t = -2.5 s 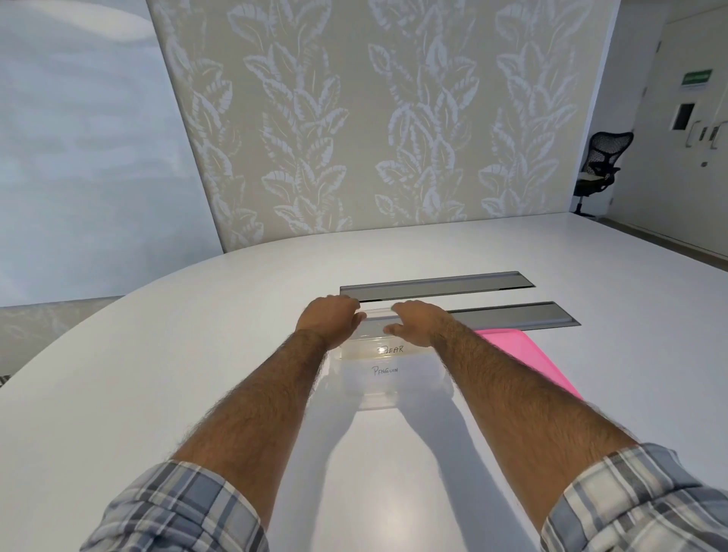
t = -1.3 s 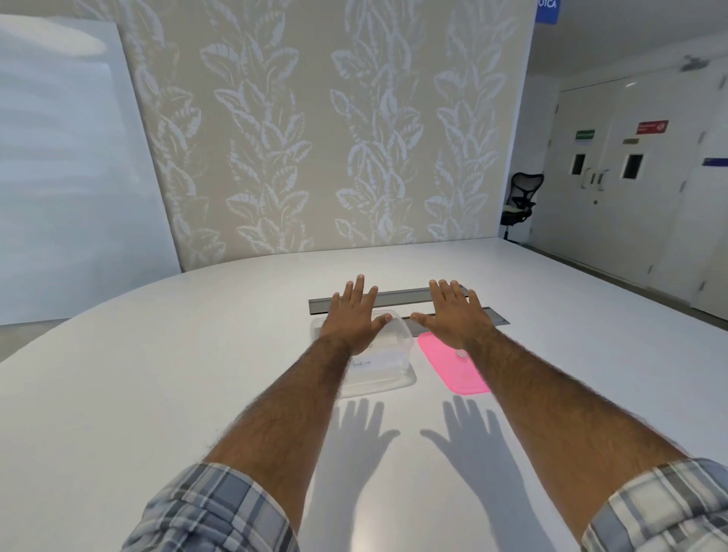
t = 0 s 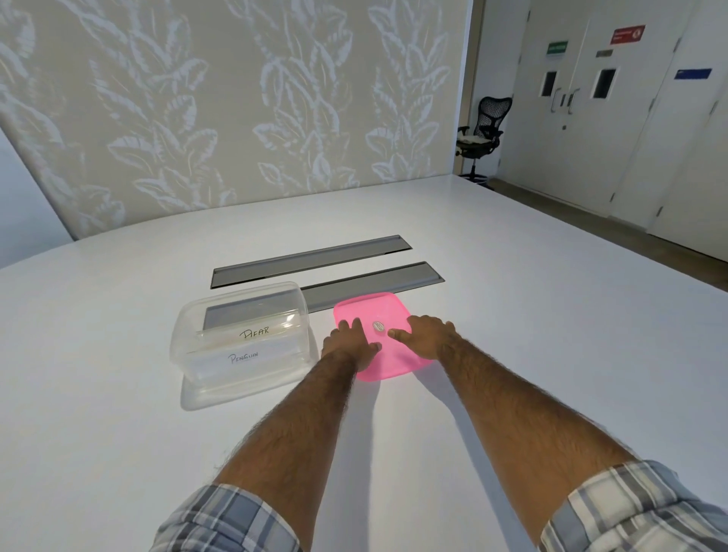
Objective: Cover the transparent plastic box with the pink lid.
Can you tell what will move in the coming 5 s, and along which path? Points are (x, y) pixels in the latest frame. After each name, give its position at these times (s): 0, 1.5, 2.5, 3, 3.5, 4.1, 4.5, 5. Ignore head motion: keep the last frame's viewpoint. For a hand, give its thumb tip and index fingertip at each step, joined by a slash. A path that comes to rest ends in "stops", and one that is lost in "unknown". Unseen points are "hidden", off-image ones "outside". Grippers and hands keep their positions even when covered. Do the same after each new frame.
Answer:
pink plastic lid: (380, 331) (366, 293) (216, 280) (173, 304) (212, 296) (235, 306) (240, 309) (241, 313)
left hand: (378, 344)/(354, 323) (331, 298)/(327, 285) (175, 321)/(182, 334) (115, 333)/(119, 335) (153, 311)/(154, 316) (178, 321)/(173, 324) (185, 323)/(177, 327) (184, 321)/(177, 330)
right hand: (389, 331)/(411, 328) (402, 284)/(404, 280) (261, 282)/(266, 269) (236, 278)/(241, 279) (265, 285)/(290, 292) (280, 294)/(305, 299) (284, 297)/(308, 301) (288, 299)/(307, 303)

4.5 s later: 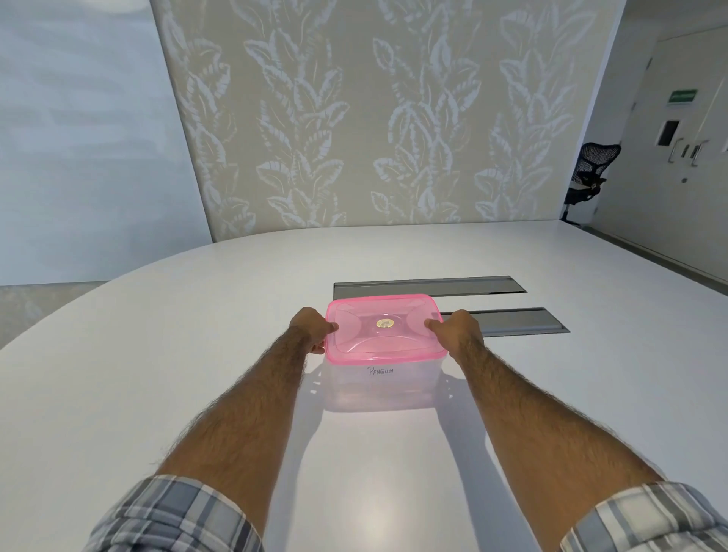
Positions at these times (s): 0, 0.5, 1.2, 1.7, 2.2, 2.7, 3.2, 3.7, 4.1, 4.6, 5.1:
left hand: (335, 330)/(324, 332) (334, 328)/(323, 335) (331, 308)/(329, 316) (332, 307)/(328, 318) (332, 309)/(330, 318) (342, 312)/(335, 289) (378, 318)/(347, 302) (380, 319)/(348, 303) (378, 321)/(356, 302) (383, 324)/(359, 303) (384, 324)/(360, 304)
right hand: (426, 322)/(444, 330) (429, 325)/(445, 332) (431, 311)/(435, 316) (429, 307)/(436, 314) (429, 307)/(433, 319) (429, 308)/(436, 317) (433, 305)/(440, 324) (432, 305)/(438, 324) (418, 297)/(423, 307) stops

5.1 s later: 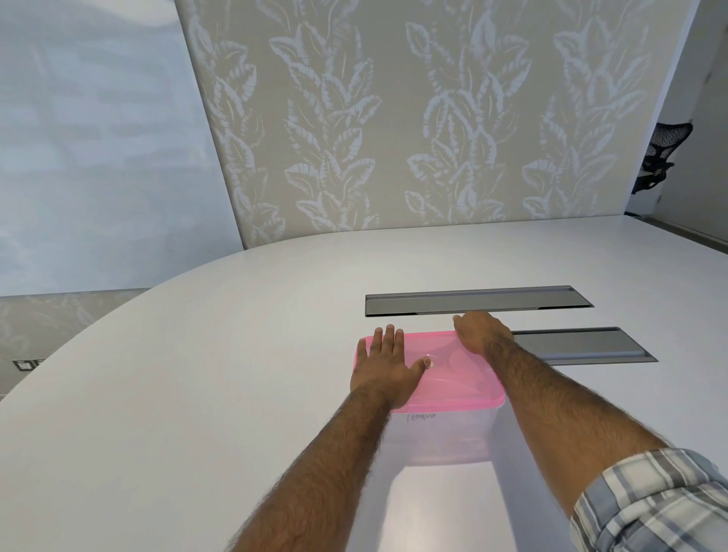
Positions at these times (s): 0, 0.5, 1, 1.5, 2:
right hand: (459, 316)/(466, 328) (459, 316)/(468, 326) (466, 322)/(469, 331) (460, 318)/(467, 330) (443, 346)/(454, 333)

